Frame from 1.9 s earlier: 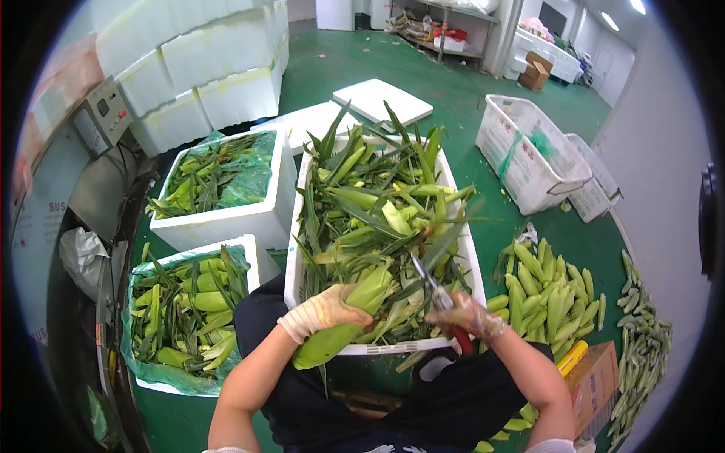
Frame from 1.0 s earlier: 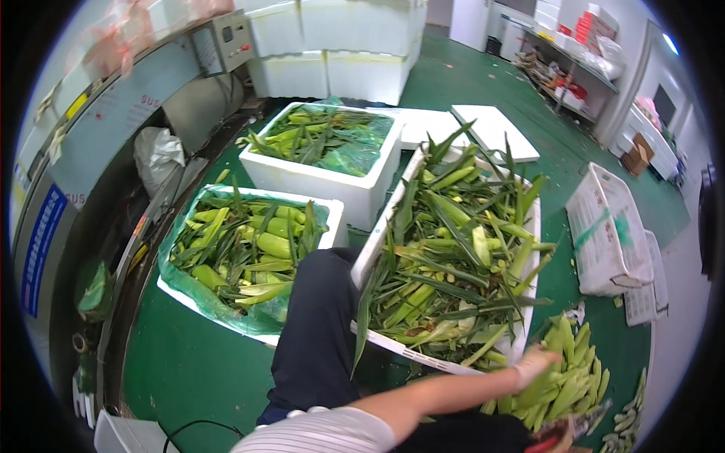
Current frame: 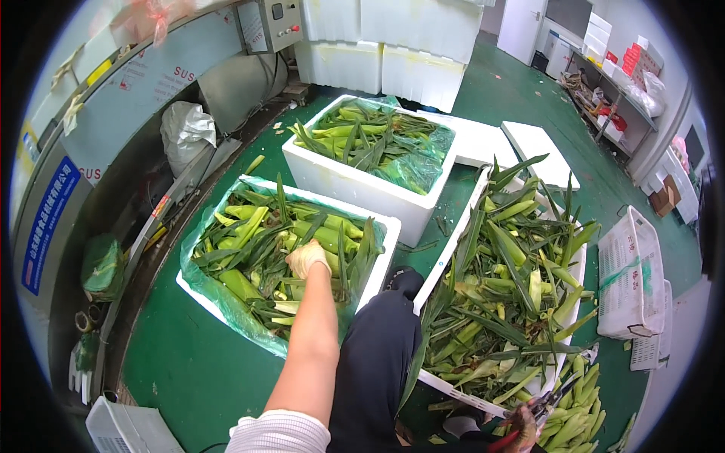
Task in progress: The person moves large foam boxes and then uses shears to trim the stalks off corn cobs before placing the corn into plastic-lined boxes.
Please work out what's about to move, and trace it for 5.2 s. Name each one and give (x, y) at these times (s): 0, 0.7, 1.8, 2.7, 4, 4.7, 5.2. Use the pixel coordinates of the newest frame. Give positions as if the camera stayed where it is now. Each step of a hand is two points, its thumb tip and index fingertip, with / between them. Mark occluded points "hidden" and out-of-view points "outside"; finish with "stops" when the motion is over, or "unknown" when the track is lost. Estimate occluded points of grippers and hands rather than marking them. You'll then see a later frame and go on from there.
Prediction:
red-handled shears: (537, 410) (433, 355) (536, 375) outside (462, 377) (477, 355) (540, 380)
green ear of corn: (323, 260) (471, 248) (515, 344) (558, 422) hidden hidden hidden
green ear of corn: (325, 237) hidden hidden hidden (317, 216) (465, 268) (505, 296)
left hand: (315, 244)/(296, 262) (410, 188)/(417, 193) (496, 353)/(503, 322) (576, 404)/(566, 408) (312, 223)/(312, 219) (458, 248)/(466, 239) (538, 269)/(536, 282)
right hand: (522, 410)/(517, 407) (403, 362)/(426, 347) (522, 382)/(515, 379) outside (431, 397)/(443, 382) (458, 354)/(470, 341) (520, 380)/(535, 372)

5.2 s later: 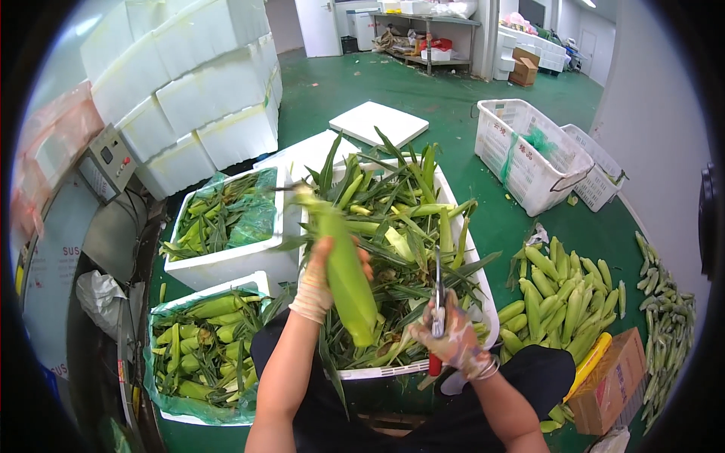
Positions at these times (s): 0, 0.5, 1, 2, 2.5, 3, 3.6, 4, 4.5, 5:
red-handled shears: (437, 315) (429, 311) (420, 296) (404, 197) (588, 286) (487, 296) (341, 360) (380, 331) (409, 335) (404, 342)
green ear of corn: (346, 274) (379, 293) (358, 323) (326, 311) (551, 306) hidden hidden hidden hidden hidden
green ear of corn: (215, 306) (215, 306) (215, 306) (215, 306) (215, 306) (213, 313) (188, 274) (332, 274) (348, 290) (337, 294)
left hand: (328, 241)/(355, 246) (392, 312)/(373, 288) (356, 307)/(388, 309) (260, 288)/(291, 283) (556, 280)/(560, 285) (201, 311)/(206, 320) (172, 272)/(180, 260) (334, 269)/(327, 252) (335, 285)/(334, 268) (326, 294)/(327, 270)
right hand: (409, 330)/(429, 311) (416, 329)/(428, 286) (407, 301)/(400, 306) (386, 210)/(416, 185) (563, 310)/(575, 284) (466, 320)/(484, 296) (333, 391)/(332, 358) (383, 318)/(363, 316) (406, 328)/(397, 330) (402, 336)/(396, 341)

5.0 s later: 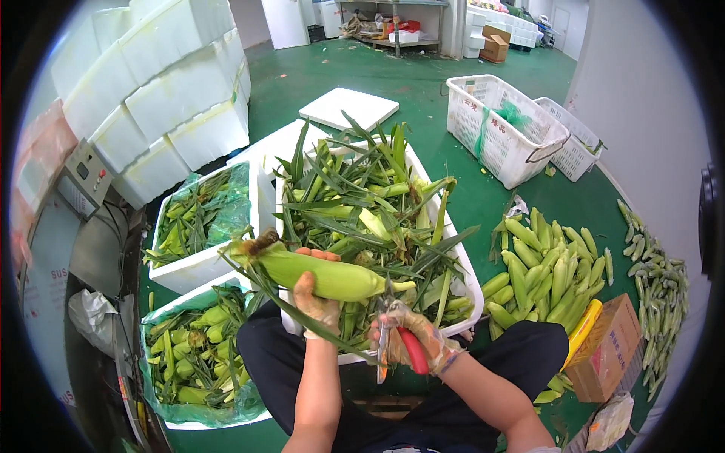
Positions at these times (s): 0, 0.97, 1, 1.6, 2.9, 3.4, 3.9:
red-handled shears: (392, 320) (387, 298) (379, 301) (397, 259) (408, 325) (402, 314) (403, 318)
green ear of corn: (319, 276) (339, 265) (338, 269) (316, 271) (358, 312) (341, 303) (329, 326)
long green corn husk: hidden hidden hidden (346, 254) (398, 216) stops
left hand: (309, 277)/(309, 253) (315, 234)/(336, 234) (319, 236)/(333, 238) (285, 250)/(299, 246) (364, 328)/(355, 283) (357, 319)/(343, 276) (343, 318)/(336, 309)
right hand: (389, 314)/(384, 320) (371, 315)/(380, 286) (371, 316)/(377, 288) (380, 274)/(384, 253) (393, 350)/(406, 302) (390, 338)/(412, 302) (385, 334)/(397, 331)

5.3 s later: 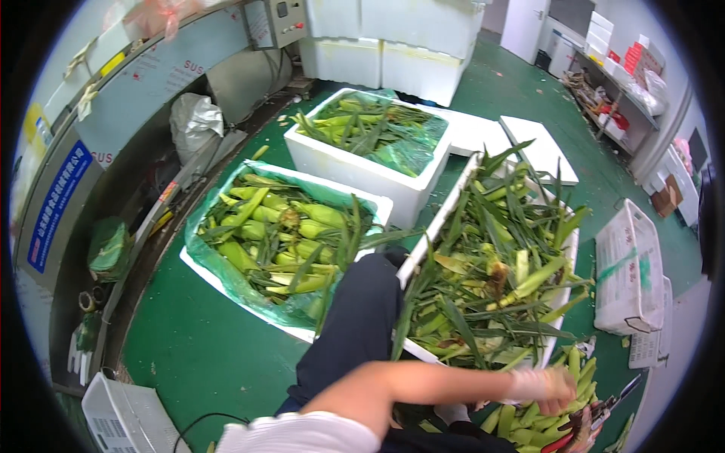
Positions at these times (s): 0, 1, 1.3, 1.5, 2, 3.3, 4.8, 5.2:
red-handled shears: (591, 417) (510, 374) (500, 381) (493, 382) (432, 309) (509, 342) (453, 371) (515, 349)
green ear of corn: hidden hidden (265, 214) (265, 195) (421, 220) (436, 258) (458, 304) (479, 312)
left hand: (570, 397)/(572, 400) (277, 185)/(276, 178) (267, 218)/(271, 214) (269, 183)/(270, 174) (365, 166)/(375, 171) (401, 184)/(408, 194) (463, 328)/(471, 296) (464, 334)/(476, 302)
right hand: (589, 408)/(594, 402) (486, 371)/(512, 352) (472, 383)/(503, 368) (466, 382)/(491, 367) (404, 311)/(442, 302) (487, 344)/(515, 333) (430, 376)/(470, 356) (491, 367)/(500, 348)

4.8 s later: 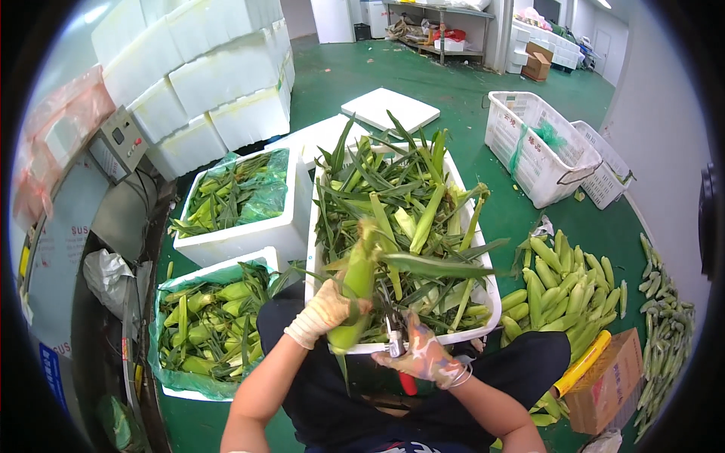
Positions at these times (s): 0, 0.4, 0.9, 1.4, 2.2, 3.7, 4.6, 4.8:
red-handled shears: (397, 343) (434, 292) (419, 297) (391, 245) (530, 299) hidden hidden outside
green ear of corn: (355, 291) (380, 285) (345, 278) (352, 286) (281, 281) hidden hidden hidden
white plastic crate of corn husks: (399, 240) (399, 240) (399, 240) (399, 240) (399, 240) (404, 259) (404, 233) (403, 226)
left hand: (371, 307)/(365, 277) (380, 310)/(371, 279) (349, 297)/(362, 274) (363, 287)/(371, 269) (218, 273)/(252, 257) (383, 379)/(392, 356) (422, 305)/(431, 294) (424, 290)/(429, 283)
right hand: (377, 360)/(404, 322) (421, 321)/(421, 300) (412, 329)/(413, 301) (374, 263)/(386, 246) (515, 296)/(517, 286) (491, 395)/(492, 400) outside outside

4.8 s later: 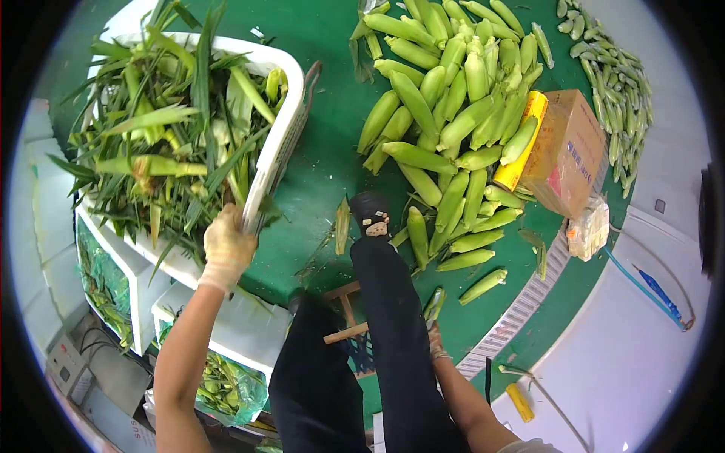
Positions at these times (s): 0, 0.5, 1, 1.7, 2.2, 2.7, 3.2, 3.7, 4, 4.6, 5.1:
red-handled shears: (432, 325) (441, 331) (475, 300) hidden hidden hidden hidden (113, 127) (94, 43) hidden (37, 148)
white plastic crate of corn husks: (187, 153) (171, 142) stops
wooden folding stool with blue webbing: (353, 328) (380, 344) (557, 345) hidden hidden hidden (66, 67) (97, 65) (88, 70) (91, 91) (95, 99)
white foam lid: (130, 23) (130, 23) (130, 23) (130, 23) (130, 23) (130, 23) (130, 23) (91, 146) (70, 76) hidden hidden
left hand: (245, 236)/(241, 225) (237, 345)/(222, 322) (340, 390)/(323, 361) unknown
right hand: (413, 327)/(415, 322) (427, 335)/(435, 329) (539, 361)/(548, 341) unknown

